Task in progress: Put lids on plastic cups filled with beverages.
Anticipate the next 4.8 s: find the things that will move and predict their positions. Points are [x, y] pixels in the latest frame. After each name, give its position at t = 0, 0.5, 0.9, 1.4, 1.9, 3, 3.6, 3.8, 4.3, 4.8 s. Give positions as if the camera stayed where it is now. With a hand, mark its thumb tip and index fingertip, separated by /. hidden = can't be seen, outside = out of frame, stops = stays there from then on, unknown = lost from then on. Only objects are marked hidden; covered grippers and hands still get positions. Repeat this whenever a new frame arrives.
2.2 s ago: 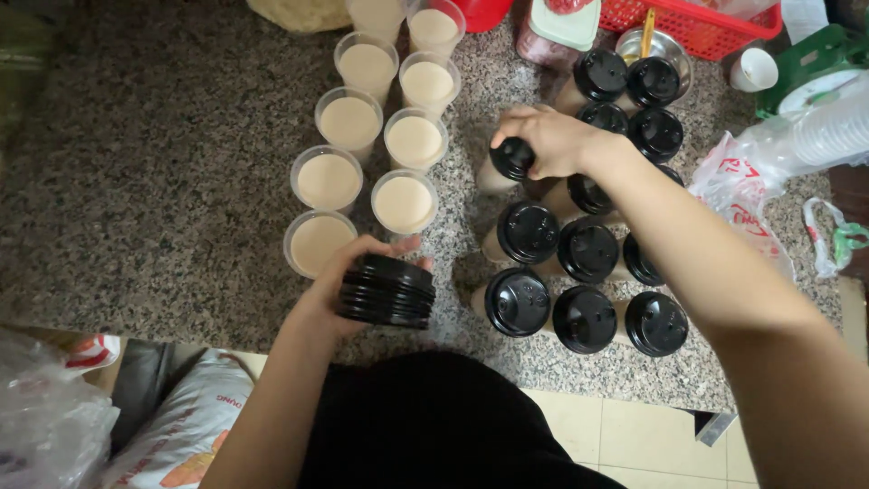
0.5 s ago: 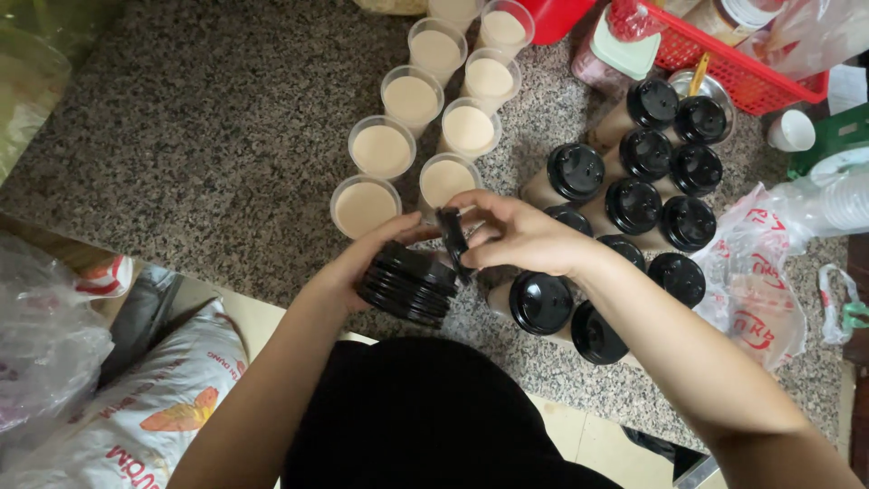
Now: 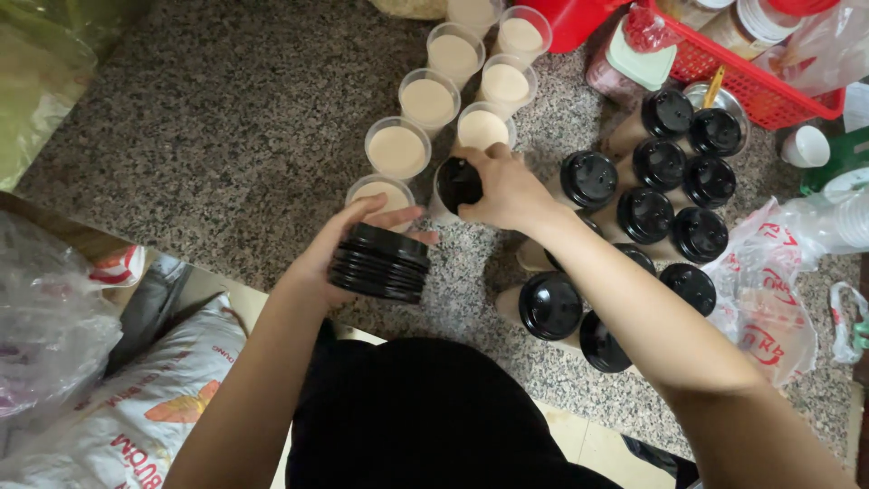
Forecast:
stack of black lids: [380, 264] [377, 262] [374, 262] [389, 266] [386, 266] [394, 260] [403, 260] [415, 258] [436, 263] [427, 256]
plastic cup of milk tea: [449, 194] [444, 196] [453, 225] [501, 204] [514, 184] [540, 147] [580, 140] stops
black plastic lid: [460, 185] [453, 189] [462, 217] [514, 192] [529, 170] [555, 134] [598, 128] [603, 120] stops
black plastic lid: hidden hidden hidden hidden hidden hidden hidden hidden [456, 236] [492, 178]
left hand: [379, 196]/[423, 215] [375, 199]/[418, 219] [373, 198]/[414, 214] [390, 204]/[434, 222] [387, 205]/[428, 222] [395, 199]/[437, 218] [408, 200]/[445, 220] [424, 197]/[458, 219] [446, 178]/[477, 216] [421, 184]/[462, 213]
right hand: [464, 213]/[457, 151] [460, 218]/[444, 164] [472, 249]/[440, 202] [532, 202]/[500, 176] [546, 190]/[530, 138] [553, 158]/[570, 116] [597, 153]/[614, 97] [604, 140]/[615, 94] [478, 258]/[441, 213] [506, 194]/[486, 143]

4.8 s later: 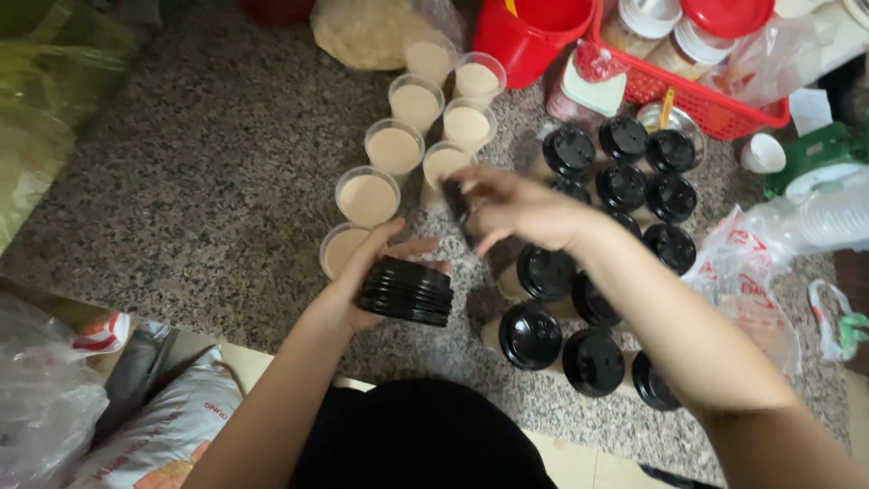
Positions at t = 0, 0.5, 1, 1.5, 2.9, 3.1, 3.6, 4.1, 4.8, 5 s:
stack of black lids: [406, 291] [371, 242] [382, 211] [385, 216] [427, 256] [426, 263] [379, 240] [364, 228] [371, 233] [373, 231]
plastic cup of milk tea: [478, 80] [478, 80] [471, 79] [473, 82] [553, 103] stops
black plastic lid: [459, 212] [484, 50] [477, 67] [481, 73] [567, 92] stops
plastic cup of milk tea: [467, 128] [467, 128] [467, 128] [467, 128] [467, 128] [467, 128] [467, 128] [451, 116] stops
black plastic lid: hidden hidden hidden hidden [438, 228] [435, 238] [471, 107] [459, 105] stops
left hand: [394, 222]/[437, 246] [354, 179]/[389, 189] [370, 155]/[409, 170] [374, 158]/[414, 174] [415, 184]/[458, 216] [407, 188]/[454, 219] [363, 180]/[408, 202] [349, 173]/[395, 188] [359, 177]/[398, 189] [360, 177]/[403, 190]
right hand: [476, 224]/[453, 177] [482, 70]/[486, 13] [479, 85]/[465, 48] [485, 92]/[469, 47] [466, 233]/[429, 213] [460, 246]/[425, 224] [463, 128]/[469, 81] [462, 128]/[449, 84] [469, 129]/[444, 88] [469, 132]/[444, 90]

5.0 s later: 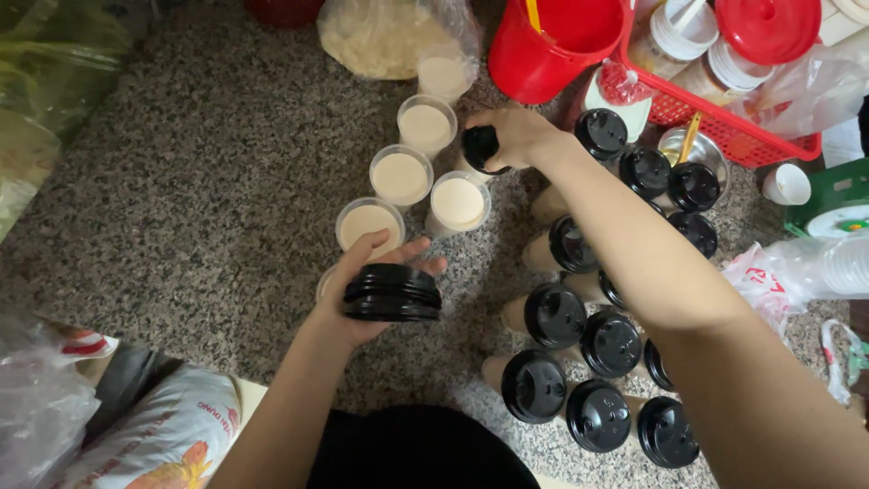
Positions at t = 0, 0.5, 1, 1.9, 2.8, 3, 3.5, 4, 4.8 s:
stack of black lids: [391, 293] [392, 292] [396, 288] [409, 308] [442, 308] [438, 309] [428, 320] [419, 309] [383, 295]
plastic cup of milk tea: [474, 158] [533, 135] stops
black plastic lid: [483, 148] [547, 117] [555, 114] stops
black plastic lid: hidden hidden hidden hidden hidden hidden [451, 291] [442, 289] [476, 222]
left hand: [379, 233]/[425, 247] [376, 230]/[409, 235] [385, 229]/[428, 243] [380, 248]/[432, 260] [413, 257]/[457, 262] [408, 255]/[463, 262] [422, 270]/[454, 260] [417, 271]/[412, 253] [366, 257]/[381, 252]
right hand: [494, 172]/[468, 125] [556, 141]/[536, 92] [516, 156]/[526, 145] [426, 340]/[388, 269] [464, 306]/[453, 275] [459, 328]/[450, 274] [468, 311]/[445, 256] [455, 317]/[441, 254] [476, 250]/[480, 191]

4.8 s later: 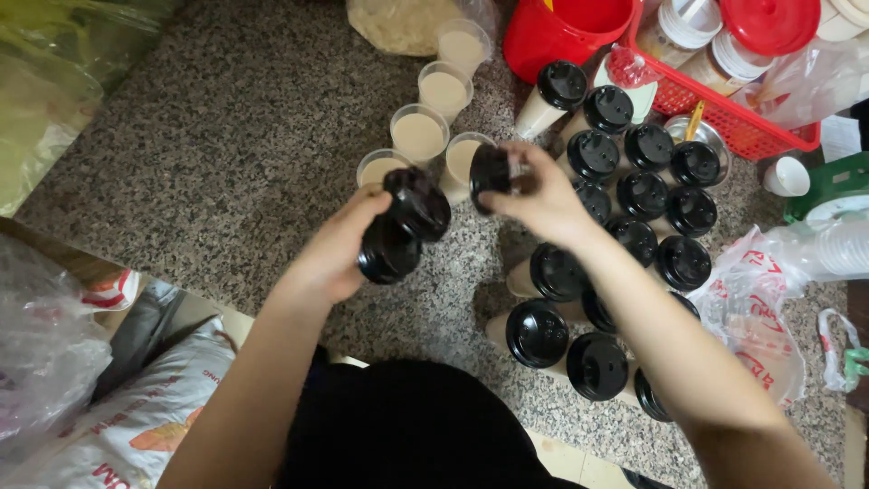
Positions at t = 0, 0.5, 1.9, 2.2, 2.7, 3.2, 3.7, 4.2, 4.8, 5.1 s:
stack of black lids: [398, 236] [375, 221] [392, 200] [374, 212] [301, 251] [283, 210] [285, 197] [276, 198] [289, 200] [300, 207]
clear plastic drink cup: [466, 166] [466, 166] [474, 169] [457, 191] [472, 184] [504, 190] [488, 195] stops
black plastic lid: [489, 178] [475, 154] [506, 146] [512, 154] [522, 170] [533, 187] [532, 240] [485, 222] [351, 223] [337, 220]
left hand: [385, 198]/[399, 197] [351, 186]/[379, 181] [364, 163]/[405, 159] [345, 177]/[387, 176] [283, 202]/[321, 211] [270, 161]/[296, 165] [266, 155]/[304, 161] [257, 156]/[295, 158] [298, 218]/[295, 209] [316, 257]/[322, 228]
right hand: [487, 203]/[494, 150] [474, 178]/[465, 131] [500, 197]/[483, 163] [509, 192]/[488, 142] [496, 188]/[495, 183] [494, 224]/[504, 206] [539, 249]/[566, 214] [477, 225]/[513, 200] [337, 263]/[379, 209] [324, 265]/[373, 210]

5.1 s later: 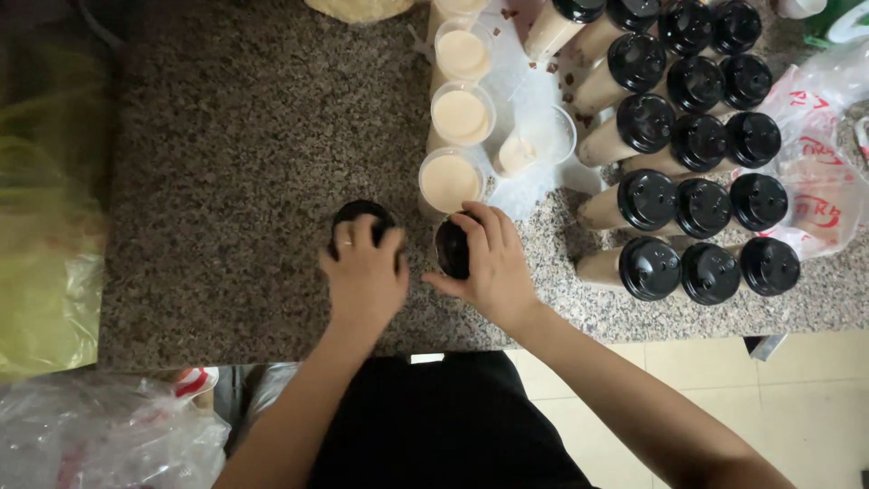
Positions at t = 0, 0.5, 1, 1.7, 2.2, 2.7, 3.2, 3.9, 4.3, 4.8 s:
stack of black lids: [364, 227] [421, 270] [420, 272] [424, 273] [437, 287] [529, 276] [506, 237] [659, 271] [551, 302] [345, 258]
black plastic lid: [455, 247] [453, 251] [457, 249] [460, 260] [550, 299] [847, 346] outside outside hidden hidden
plastic cup of milk tea: [444, 247] [445, 261] [446, 265] [448, 274] [516, 303] [781, 349] [859, 258] outside stops
black plastic lid: hidden hidden hidden hidden hidden hidden hidden hidden [596, 302] [550, 176]
left hand: [402, 267]/[394, 237] [440, 282]/[429, 239] [438, 287]/[438, 230] [436, 294]/[448, 229] [452, 303]/[458, 267] [537, 301]/[548, 264] [520, 248]/[523, 220] [644, 238]/[655, 219] [535, 280]/[536, 254] [318, 241]/[342, 220]
right hand: [429, 278]/[460, 210] [438, 267]/[446, 224] [440, 276]/[441, 234] [440, 288]/[435, 252] [518, 335]/[522, 276] [808, 353]/[837, 323] outside [745, 282]/[779, 220] [586, 323]/[556, 257] [540, 194]/[559, 137]

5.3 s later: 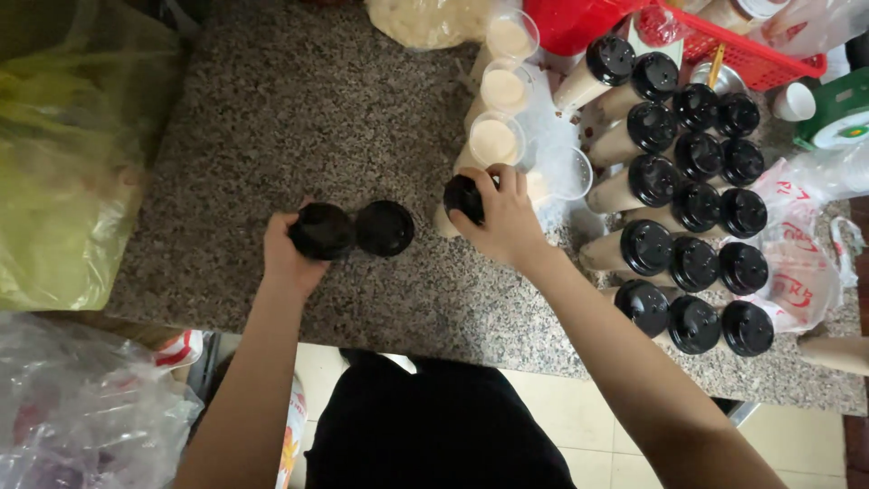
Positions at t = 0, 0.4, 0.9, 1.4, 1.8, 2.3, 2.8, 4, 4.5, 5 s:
stack of black lids: [322, 232] [347, 224] [414, 190] [420, 154] [410, 186] [431, 186] hidden hidden hidden hidden
black plastic lid: [466, 201] [461, 199] [473, 221] stops
black plastic lid: hidden hidden [428, 189] [521, 143] [487, 152] [478, 160] hidden [497, 167] stops
black plastic lid: hidden hidden hidden hidden hidden hidden [487, 118] [511, 99] [516, 112] [516, 112]
black plastic lid: [384, 228] [384, 228] [384, 228] [384, 228] [384, 228] [384, 228] [384, 228] [384, 228] [384, 228] [371, 251]
left hand: [294, 214]/[314, 202] [317, 206]/[346, 189] [395, 169]/[417, 173] [380, 145]/[393, 149] [424, 138]/[435, 142] [454, 140]/[463, 155] [462, 86]/[474, 79] [492, 101]/[496, 100] [379, 237]/[372, 206] [343, 238]/[343, 222]
right hand: [454, 216]/[465, 171] [444, 211]/[451, 175] [405, 218]/[437, 149] [508, 164]/[542, 104] [482, 172]/[485, 118] [480, 181]/[479, 132] [470, 156]/[493, 70] [494, 127]/[511, 70] [495, 133]/[523, 94] [602, 276]/[609, 258]

